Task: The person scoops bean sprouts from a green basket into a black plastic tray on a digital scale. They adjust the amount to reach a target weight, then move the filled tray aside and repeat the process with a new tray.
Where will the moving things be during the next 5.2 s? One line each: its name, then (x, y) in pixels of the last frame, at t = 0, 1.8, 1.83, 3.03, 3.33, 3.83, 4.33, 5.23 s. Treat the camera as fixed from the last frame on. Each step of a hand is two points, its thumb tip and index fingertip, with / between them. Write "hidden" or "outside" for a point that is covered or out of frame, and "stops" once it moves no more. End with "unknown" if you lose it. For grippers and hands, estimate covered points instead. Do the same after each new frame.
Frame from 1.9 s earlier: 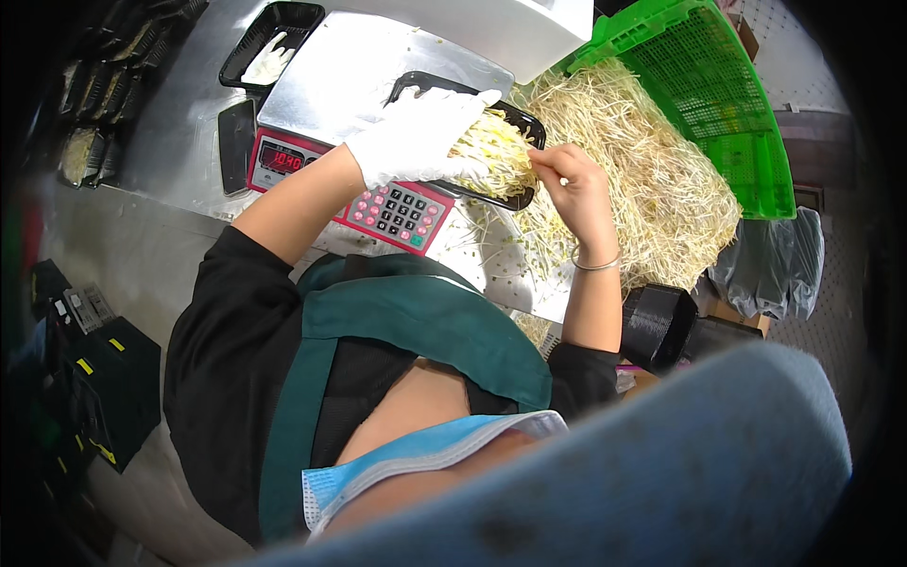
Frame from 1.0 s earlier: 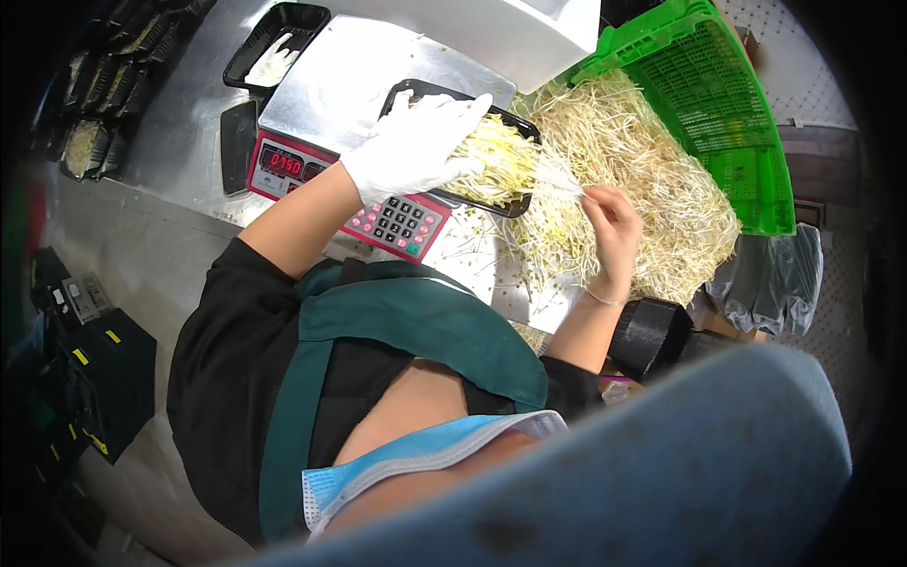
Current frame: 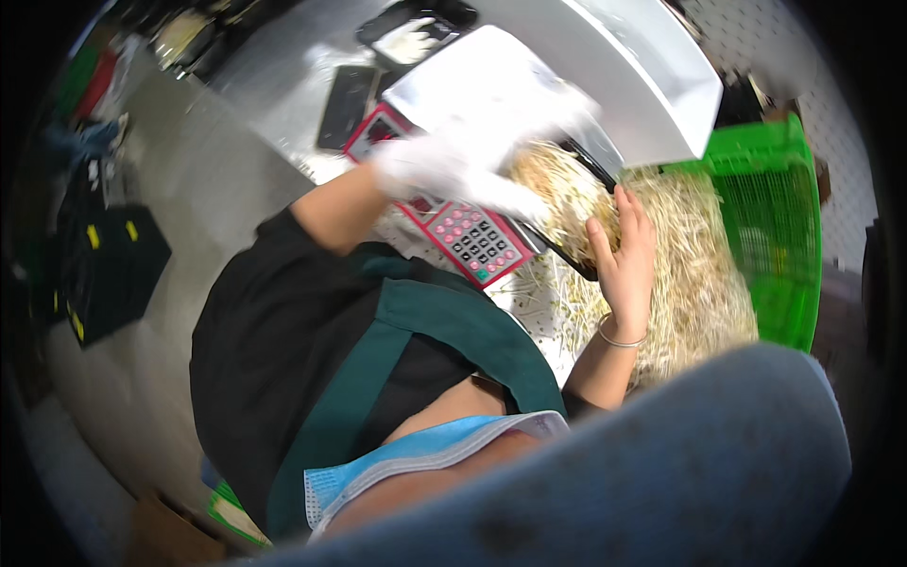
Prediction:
black plastic tray filled with bean sprouts: (556, 201) (549, 176) (547, 174) (406, 104) (165, 50) (180, 8) hidden hidden
black plastic tray: (661, 423) (661, 423) (661, 423) hidden hidden hidden (711, 385) (565, 146)
clear plastic lid: hidden (546, 170) (543, 169) (416, 99) (166, 48) (181, 6) hidden hidden
left hand: (526, 195)/(550, 133) (551, 100)/(550, 102) (552, 97)/(550, 101) (369, 111)/(382, 115) (156, 58)/(159, 60) (166, 29)/(172, 33) (458, 110)/(465, 88) (600, 267)/(622, 261)
right hand: (592, 220)/(621, 189) (612, 178)/(624, 176) (604, 178)/(622, 172) (560, 270)/(560, 258) (636, 294)/(641, 288) (663, 381)/(671, 385) (665, 389)/(673, 384) (651, 242)/(666, 217)

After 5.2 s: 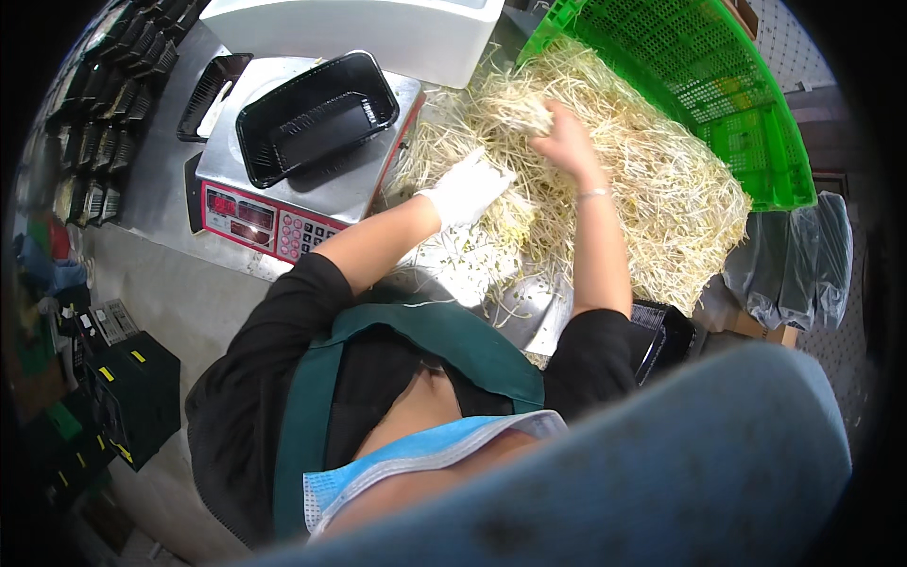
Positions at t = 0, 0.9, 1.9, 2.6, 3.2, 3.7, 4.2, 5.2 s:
black plastic tray: (316, 118) (316, 118) (316, 118) (316, 118) (316, 118) (316, 118) (324, 114) (365, 151)
bunch of bean sprouts: hidden (512, 148) (491, 267) (524, 209) (506, 240) (488, 264) (508, 223) (345, 142)
left hand: (487, 200)/(511, 181) (476, 166)/(461, 131) (465, 244)/(493, 186) (490, 220)/(490, 174) (451, 249)/(490, 227) (445, 239)/(469, 190) (265, 132)/(241, 101) (327, 136)/(324, 96)
right hand: (530, 142)/(538, 108) (598, 222)/(624, 190) (486, 231)/(516, 204) (529, 230)/(562, 199) (524, 244)/(557, 208) (467, 257)/(515, 203) (492, 238)/(531, 198) (330, 160)/(343, 108)

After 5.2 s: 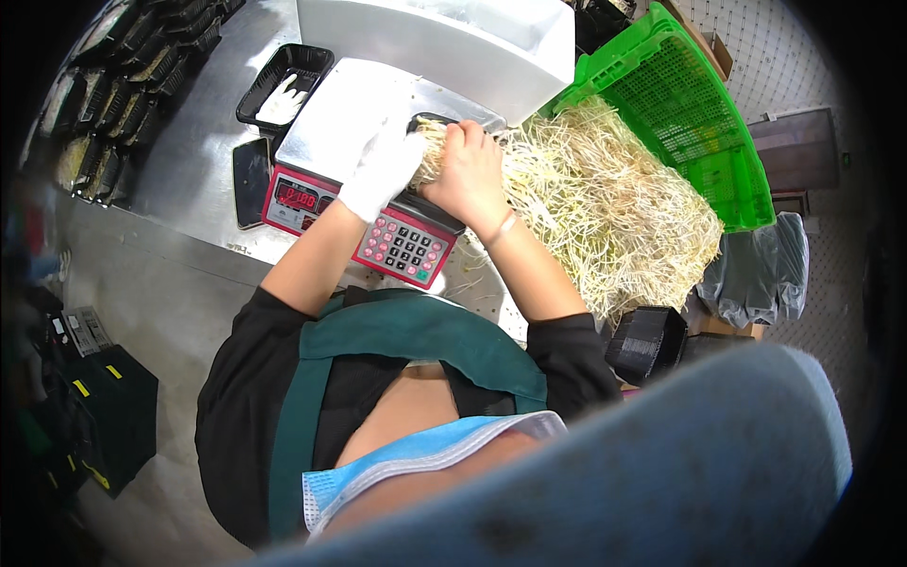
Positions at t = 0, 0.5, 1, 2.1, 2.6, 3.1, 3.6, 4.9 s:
bunch of bean sprouts: (442, 159) (476, 177) (477, 176) (476, 177) (462, 172) (462, 182) (473, 184) (462, 182)
left hand: (435, 150)/(427, 113) (479, 197)/(477, 129) (471, 194)/(472, 128) (475, 195)/(483, 125) (402, 113)/(404, 73) (480, 205)/(488, 143) (474, 200)/(484, 135) (460, 188)/(461, 119)
right hand: (431, 173)/(453, 129) (518, 206)/(523, 166) (548, 203)/(551, 176) (575, 212)/(565, 191) (569, 202)/(579, 180) (481, 202)/(495, 162) (582, 217)/(578, 205) (507, 182)/(521, 147)

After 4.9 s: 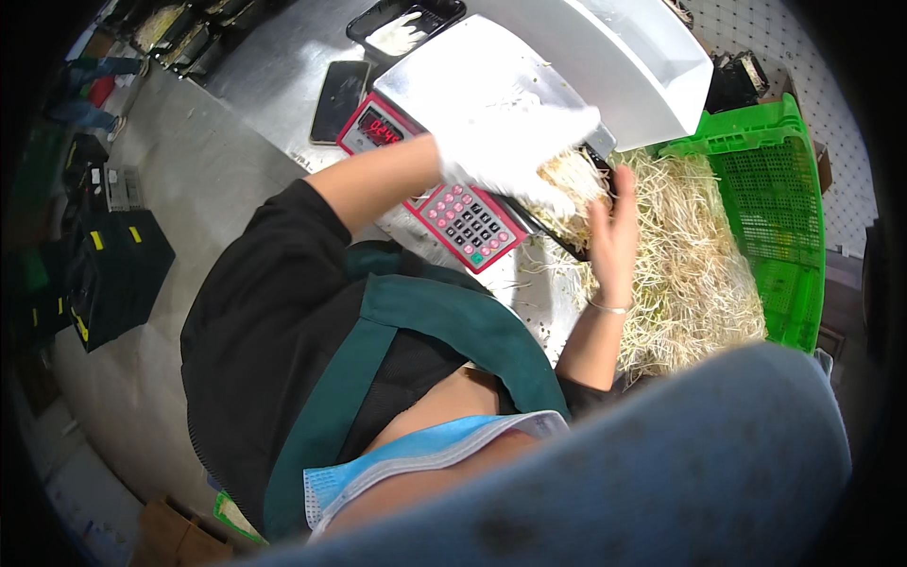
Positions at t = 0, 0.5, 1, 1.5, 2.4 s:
black plastic tray: (546, 187) (554, 177) (551, 180) (585, 181) (538, 167)
bunch of bean sprouts: (558, 186) (565, 187) (562, 188) (581, 170) (536, 168)
clear plastic lid: hidden (596, 13) (622, 29) (595, 229) (547, 169)
left hand: (553, 190)/(580, 122) (558, 225)/(588, 150) (541, 225)/(581, 149) (563, 252)/(619, 189) (512, 93)/(513, 94)
right hand: (598, 203)/(624, 174) (651, 70)/(658, 75) (635, 39)/(638, 36) (591, 235)/(603, 225) (599, 158)/(592, 154)

